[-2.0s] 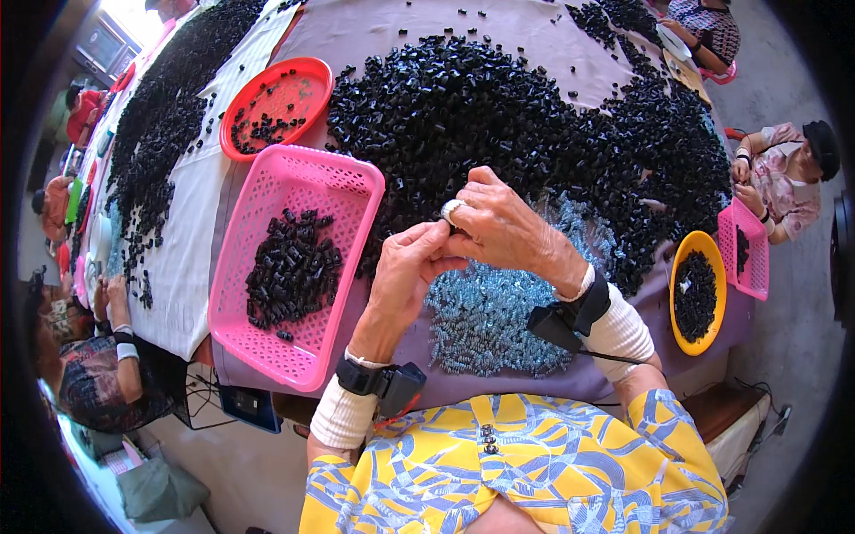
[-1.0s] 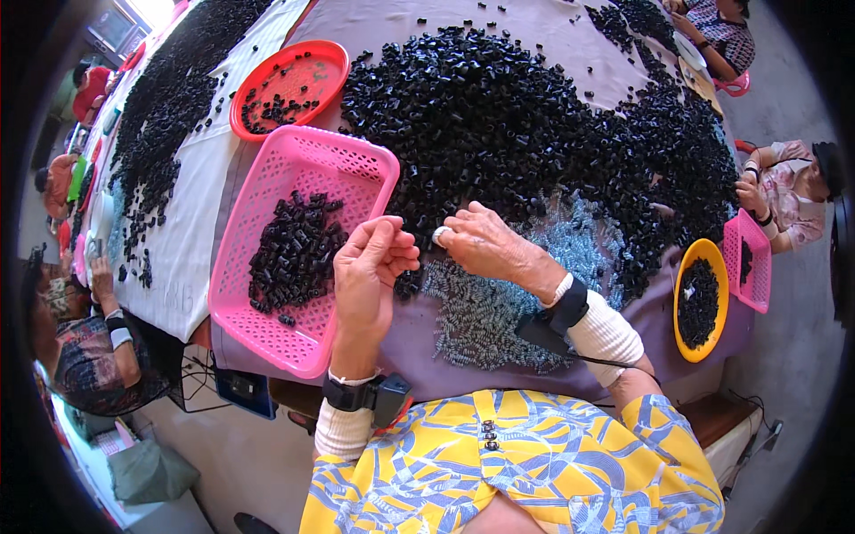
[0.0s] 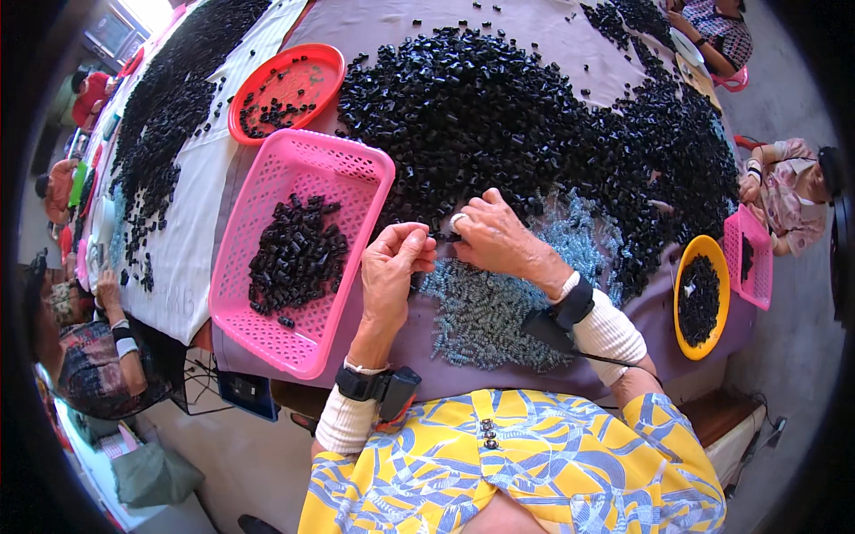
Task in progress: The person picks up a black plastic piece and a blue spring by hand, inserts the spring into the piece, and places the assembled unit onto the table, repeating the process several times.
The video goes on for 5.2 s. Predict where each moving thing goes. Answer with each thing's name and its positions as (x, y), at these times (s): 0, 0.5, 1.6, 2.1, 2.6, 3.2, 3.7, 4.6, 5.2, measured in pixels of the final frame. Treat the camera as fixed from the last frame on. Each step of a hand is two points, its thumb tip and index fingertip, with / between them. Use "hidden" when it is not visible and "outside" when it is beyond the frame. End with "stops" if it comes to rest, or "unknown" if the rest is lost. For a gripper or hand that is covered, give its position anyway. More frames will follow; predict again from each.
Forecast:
small black plastic piece: (454, 238) (436, 231) (438, 231) (458, 242) (429, 238) (432, 241) (435, 241) (442, 238) (448, 245)
left hand: (418, 229)/(425, 228) (421, 230)/(427, 225) (431, 238)/(435, 223) (449, 244)/(454, 232) (420, 242)/(427, 225) (419, 244)/(426, 229) (425, 244)/(429, 230) (434, 244)/(438, 229) (442, 250)/(446, 235)
right hand: (460, 242)/(463, 236) (481, 254)/(471, 249) (476, 237)/(483, 225) (476, 231)/(481, 224) (486, 224)/(485, 215) (465, 235)/(461, 230) (471, 238)/(466, 234) (459, 237)/(459, 226) (462, 246)/(457, 235)

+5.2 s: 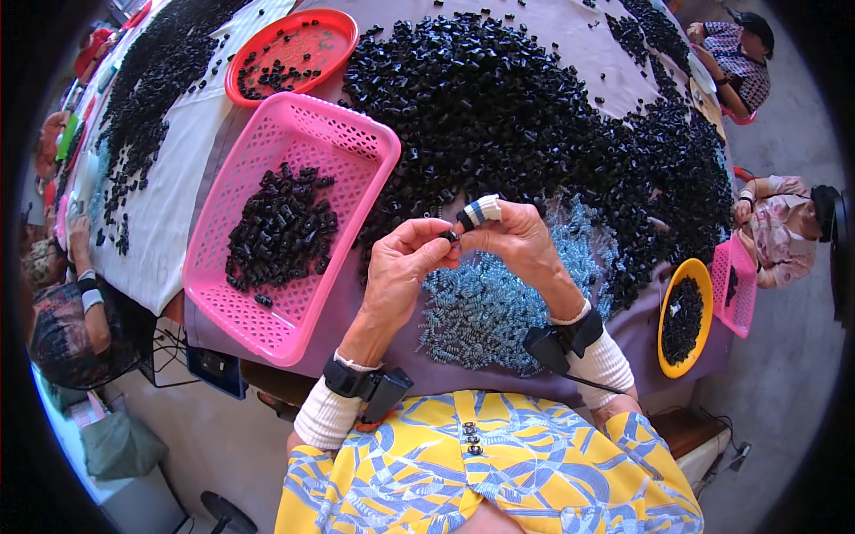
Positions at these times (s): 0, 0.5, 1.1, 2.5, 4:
small black plastic piece: (449, 238) (442, 252) (419, 237) (458, 209) (469, 183)
small blue spring: (456, 236) (445, 251) (422, 236) (463, 206) hidden
small black plastic piece: hidden hidden hidden (473, 206) (483, 174)
left hand: (442, 242)/(448, 227) (438, 259)/(442, 244) (419, 244)/(420, 232) (464, 216)/(459, 199) (469, 194)/(471, 174)
right hand: (465, 241)/(461, 228) (480, 230)/(485, 223) (503, 194)/(495, 190) (483, 218)/(489, 211) (489, 188)/(502, 178)

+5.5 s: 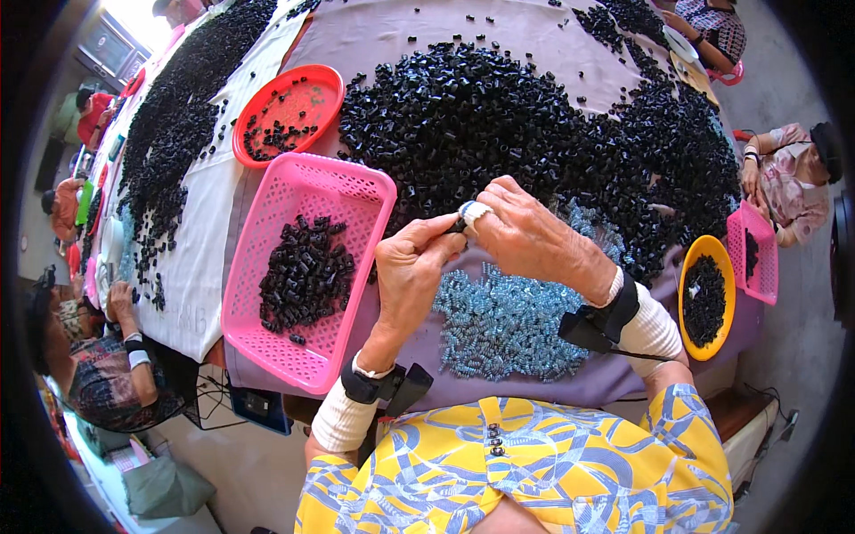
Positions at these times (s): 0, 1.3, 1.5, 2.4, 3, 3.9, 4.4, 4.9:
small black plastic piece: hidden hidden hidden hidden (426, 219) (418, 238) (421, 238) (433, 245)
left hand: (455, 239)/(456, 218) (428, 221)/(461, 238) (431, 221)/(464, 240) (334, 238)/(353, 239) (423, 221)/(431, 214) (420, 245)/(422, 227) (423, 244)/(426, 229) (435, 253)/(435, 238)
right hand: (480, 236)/(481, 228) (454, 252)/(478, 235) (458, 250)/(485, 238) (467, 233)/(467, 231) (464, 231)/(471, 219) (463, 239)/(459, 234) (468, 233)/(466, 229) (463, 235)/(473, 229)

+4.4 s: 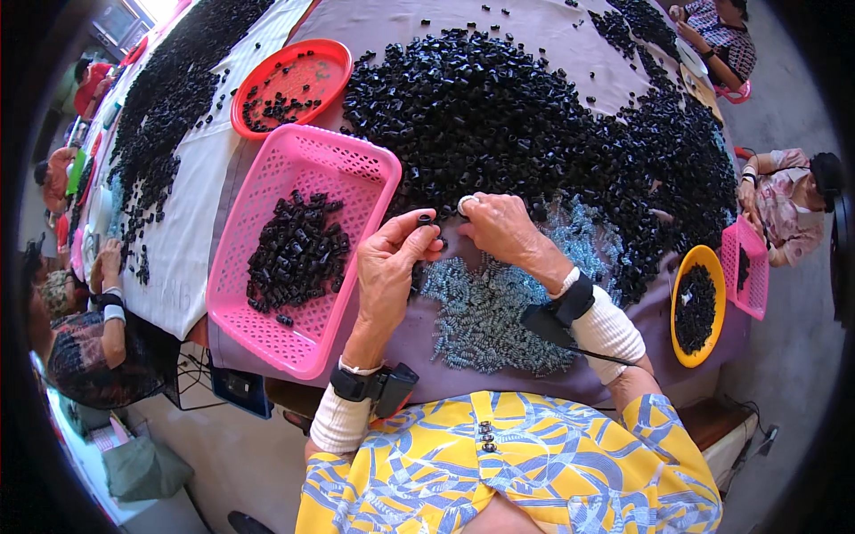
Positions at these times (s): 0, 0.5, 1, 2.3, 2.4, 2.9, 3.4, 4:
small black plastic piece: (425, 220) (436, 229) (450, 235) (451, 219) (454, 217) (449, 217) (444, 214) (451, 217)
left hand: (427, 227)/(431, 211) (438, 238)/(439, 222) (449, 246)/(449, 226) (448, 230)/(452, 210) (451, 229)/(452, 209) (452, 228)/(455, 210) (445, 224)/(447, 207) (450, 223)/(457, 213)
right hand: (470, 221)/(468, 217) (467, 221)/(479, 216) (461, 234)/(466, 220) (458, 211)/(455, 207) (460, 212)/(457, 207) (453, 209)/(461, 211) (500, 230)/(500, 226) (464, 236)/(472, 211)

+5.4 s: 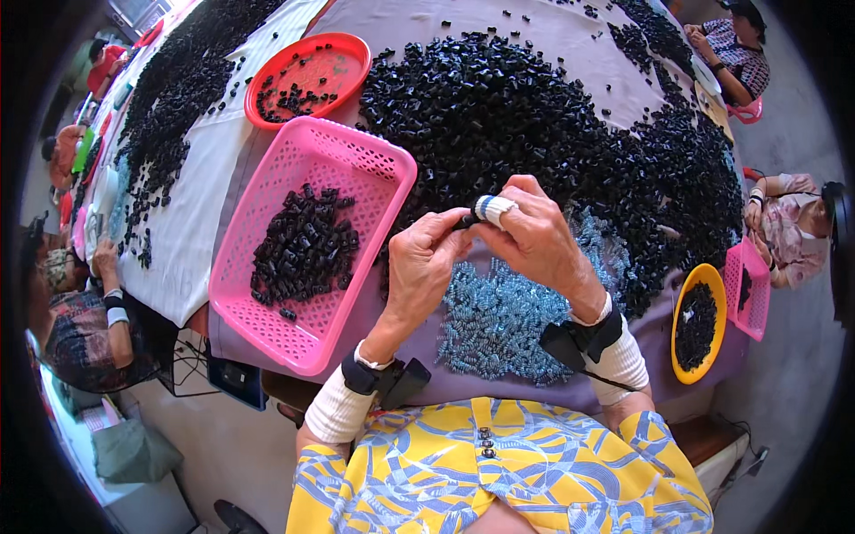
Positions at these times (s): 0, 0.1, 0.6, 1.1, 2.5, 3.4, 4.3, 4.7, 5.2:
left hand: (466, 230)/(465, 210) (465, 230)/(465, 209) (460, 234)/(460, 212) (458, 240)/(463, 215) (456, 220)/(477, 234) (433, 229)/(455, 231) (419, 253)/(435, 252) (418, 261)/(431, 259) (439, 260)/(449, 259)
right hand: (477, 230)/(487, 219) (479, 227)/(488, 216) (481, 224)/(484, 213) (481, 237)/(486, 228) (467, 238)/(488, 222) (473, 260)/(488, 207) (496, 225)/(491, 200) (528, 216)/(525, 205) (519, 233)/(518, 230)

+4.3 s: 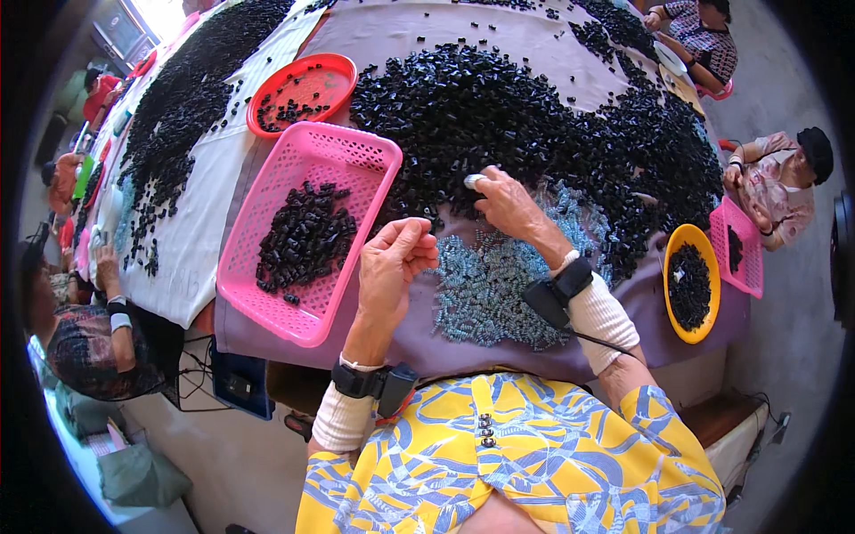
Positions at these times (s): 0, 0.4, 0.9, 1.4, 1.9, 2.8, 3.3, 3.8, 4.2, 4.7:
small black plastic piece: hidden hidden hidden (483, 207) (447, 202) (461, 208) (456, 199) stops
left hand: (407, 222)/(422, 222) (407, 229)/(419, 229) (426, 230)/(436, 231) (442, 216)/(448, 216) (430, 195)/(446, 195) (448, 210)/(458, 203) (451, 199)/(456, 193) (465, 205)/(468, 195) (447, 202)/(452, 193) (450, 201)/(455, 194)
right hand: (478, 205)/(471, 182) (505, 190)/(501, 183) (500, 210)/(499, 207) (486, 216)/(488, 202) (491, 205)/(492, 196) (472, 202)/(474, 197) (464, 197)/(468, 183) (467, 199)/(478, 196) (519, 224)/(526, 215) (506, 210)/(514, 196)

